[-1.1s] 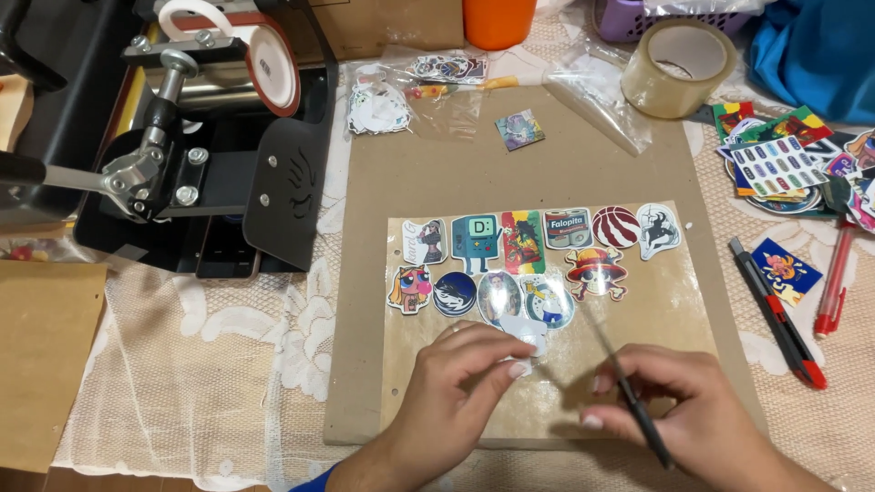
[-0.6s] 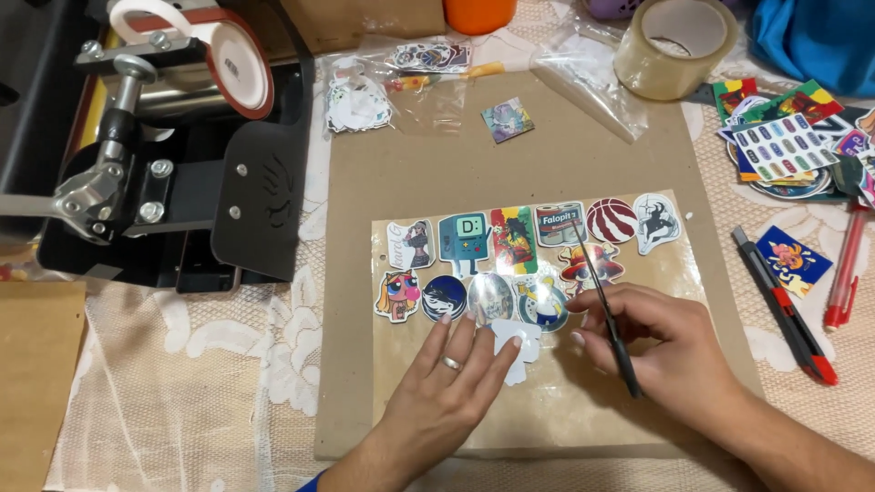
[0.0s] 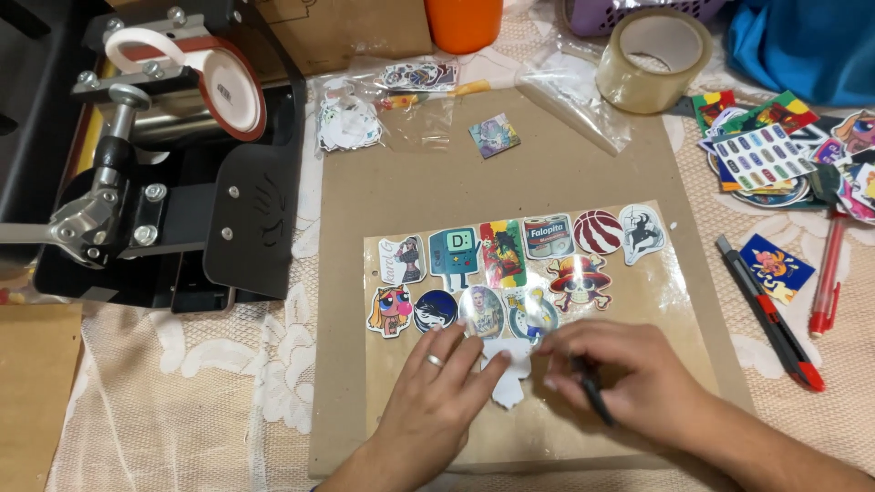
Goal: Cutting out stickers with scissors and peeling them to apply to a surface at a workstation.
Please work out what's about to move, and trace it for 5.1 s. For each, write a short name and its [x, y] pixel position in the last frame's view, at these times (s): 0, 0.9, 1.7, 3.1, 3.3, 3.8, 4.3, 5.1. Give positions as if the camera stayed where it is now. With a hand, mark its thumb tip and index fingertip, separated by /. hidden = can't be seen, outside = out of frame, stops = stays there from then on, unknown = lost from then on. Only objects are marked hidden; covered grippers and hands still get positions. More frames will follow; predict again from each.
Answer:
black-handled scissors: [585, 379] [651, 312] [671, 252] [681, 249] [672, 251] [654, 253] [670, 232] [609, 295]
number 22 sticker with crown: [506, 369] [595, 354] [644, 296] [650, 302] [645, 304] [642, 300] [645, 301] hidden
left hand: [473, 381]/[501, 354] [583, 360]/[562, 332] [640, 388]/[632, 318] [639, 383]/[613, 318] [636, 382]/[616, 313] [639, 388]/[631, 310] [658, 391]/[655, 295] [522, 286]/[521, 272]
right hand: [546, 383]/[553, 370] [616, 339]/[621, 327] [652, 274]/[657, 268] [654, 277]/[660, 264] [652, 281]/[655, 268] [651, 280]/[650, 274] [661, 260]/[668, 246] [621, 312]/[620, 294]

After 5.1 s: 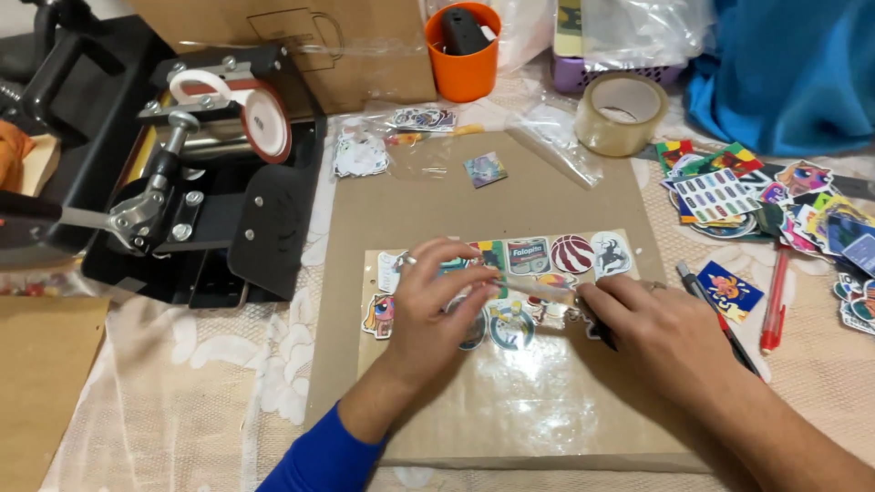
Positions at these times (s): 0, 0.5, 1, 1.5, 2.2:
black-handled scissors: [573, 301] [561, 314] [556, 318] [581, 298] [599, 285]
left hand: [494, 284]/[493, 271] [513, 311]/[516, 302] [514, 318]/[518, 319] [240, 338]/[243, 324] [113, 295]/[30, 294]
right hand: [583, 316]/[582, 299] [591, 321]/[570, 298] [599, 323]/[564, 299] [576, 311]/[581, 285] [595, 302]/[600, 270]

